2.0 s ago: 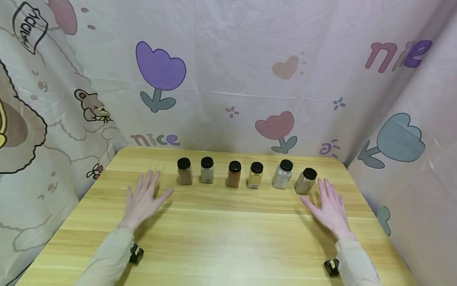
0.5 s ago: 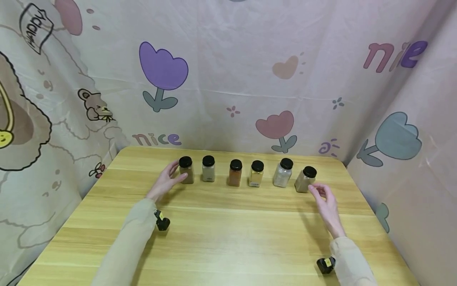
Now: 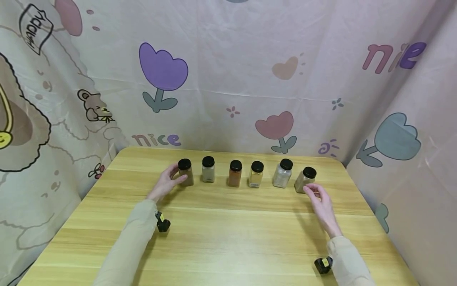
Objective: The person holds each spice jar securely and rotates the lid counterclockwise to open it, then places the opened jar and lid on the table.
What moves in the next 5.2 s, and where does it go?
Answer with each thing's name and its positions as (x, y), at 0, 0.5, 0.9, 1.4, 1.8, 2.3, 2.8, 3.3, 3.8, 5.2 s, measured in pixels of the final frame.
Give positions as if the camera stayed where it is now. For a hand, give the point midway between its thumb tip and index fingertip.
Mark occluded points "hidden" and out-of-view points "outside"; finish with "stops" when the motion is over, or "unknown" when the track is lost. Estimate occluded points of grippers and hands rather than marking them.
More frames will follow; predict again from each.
glass jar of brown spice: (186, 176) (190, 183) (197, 188) (209, 196) (220, 201) (232, 208) (236, 210) stops
black jar lid with white liner: (184, 164) (189, 171) (195, 177) (209, 184) (220, 189) (233, 195) (237, 198) stops
left hand: (179, 171) (183, 179) (190, 185) (203, 193) (214, 198) (228, 205) (233, 209) stops
right hand: (304, 187) (298, 187) (290, 187) (274, 188) (256, 193) (234, 196) (229, 199) stops

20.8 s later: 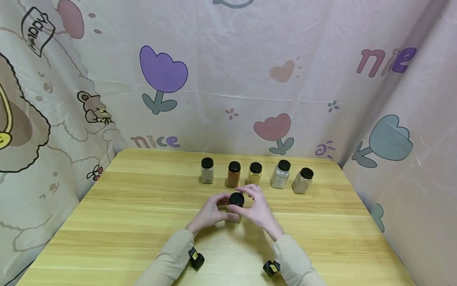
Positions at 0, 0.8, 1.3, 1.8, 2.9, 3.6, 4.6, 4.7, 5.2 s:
glass jar of brown spice: (236, 211) (236, 212) (235, 211) (235, 210) (222, 207) (206, 201) (182, 182) (181, 180) (177, 173)
black jar lid with white liner: (236, 199) (237, 198) (238, 195) (240, 192) (238, 193) (227, 196) (201, 205) (198, 205) (189, 201)
left hand: (233, 210) (234, 211) (233, 210) (232, 210) (219, 205) (202, 200) (176, 180) (175, 178) (170, 171)
right hand: (228, 201) (229, 199) (230, 195) (232, 190) (232, 189) (223, 195) (195, 208) (191, 207) (181, 204)

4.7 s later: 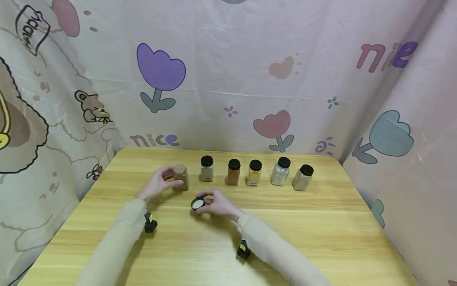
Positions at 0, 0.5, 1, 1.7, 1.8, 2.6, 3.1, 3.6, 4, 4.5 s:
glass jar of brown spice: (181, 179) (177, 172) (174, 170) stops
black jar lid with white liner: (198, 203) (189, 200) (181, 193) (174, 190) stops
left hand: (174, 177) (169, 169) (165, 167) (167, 165) (166, 165) (157, 160) (160, 162) (190, 169) (196, 169) (201, 167)
right hand: (191, 206) (181, 203) (174, 193) (169, 189) (169, 189) (182, 194) (204, 193) (222, 191) (228, 192) (227, 190)

